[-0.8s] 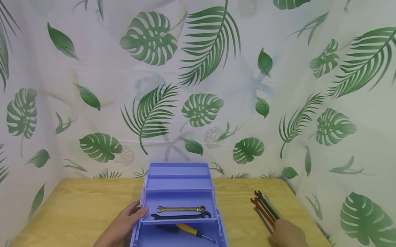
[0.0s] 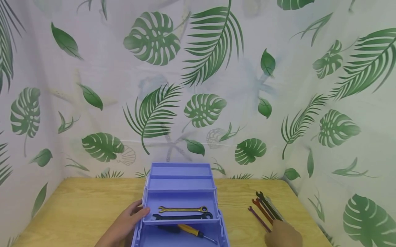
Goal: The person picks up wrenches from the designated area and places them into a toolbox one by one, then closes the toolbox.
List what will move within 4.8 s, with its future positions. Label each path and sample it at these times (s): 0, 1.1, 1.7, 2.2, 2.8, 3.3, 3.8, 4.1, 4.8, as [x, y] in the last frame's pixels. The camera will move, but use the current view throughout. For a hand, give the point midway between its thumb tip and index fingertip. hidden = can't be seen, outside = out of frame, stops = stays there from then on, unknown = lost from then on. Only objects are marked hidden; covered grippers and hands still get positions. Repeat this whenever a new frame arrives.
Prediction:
small purple wrench: hidden [251, 213] [251, 211] [244, 193] [242, 190] [239, 190] [240, 190] [238, 191] [234, 190]

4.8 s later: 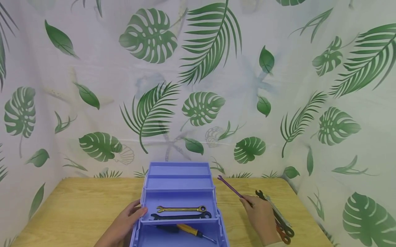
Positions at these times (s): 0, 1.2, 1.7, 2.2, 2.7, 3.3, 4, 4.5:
small purple wrench: [234, 190] [200, 201] [188, 204] [185, 208] [182, 212] stops
right hand: [242, 192] [216, 198] [206, 198] [202, 201] [200, 204] [207, 200] [237, 195] [250, 204]

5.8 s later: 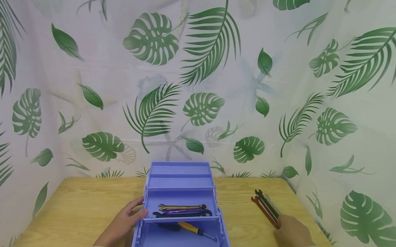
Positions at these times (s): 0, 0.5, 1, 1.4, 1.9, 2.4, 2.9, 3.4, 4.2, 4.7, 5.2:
red wrench: [269, 217] [269, 217] [268, 218] [263, 213] [263, 207] [259, 209] [258, 207] [251, 208] [246, 207] [240, 198] [235, 190]
right hand: [277, 223] [281, 227] [278, 228] [272, 221] [269, 213] [269, 216] [267, 212] [261, 211] [256, 208] [251, 201] [249, 194]

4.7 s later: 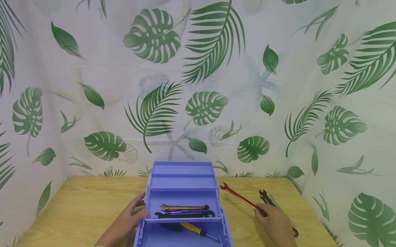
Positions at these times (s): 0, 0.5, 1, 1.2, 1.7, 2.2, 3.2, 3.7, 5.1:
red wrench: [244, 200] [239, 191] [232, 193] [229, 194] [223, 200] [214, 204] [187, 207] stops
right hand: [255, 202] [253, 195] [247, 195] [245, 196] [240, 199] [232, 200] [209, 198] [207, 198] [248, 205]

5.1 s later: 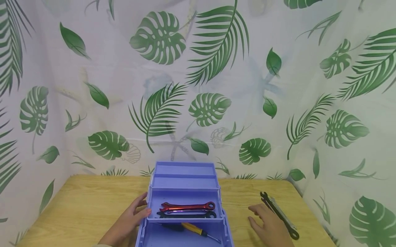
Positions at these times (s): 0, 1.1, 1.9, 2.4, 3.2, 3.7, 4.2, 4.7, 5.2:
right hand: [250, 207] [263, 214] [279, 219] [283, 222] [280, 222] [277, 215] [277, 220] stops

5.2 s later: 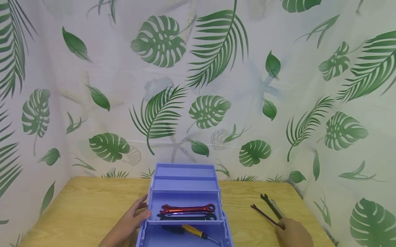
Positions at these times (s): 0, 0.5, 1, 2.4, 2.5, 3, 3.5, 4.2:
dark purple wrench: [267, 218] [260, 215] [250, 207] [234, 199] [231, 201] [212, 212] [192, 213] [187, 216]
right hand: [275, 221] [266, 216] [258, 207] [245, 199] [243, 200] [227, 206] [215, 206] [210, 203]

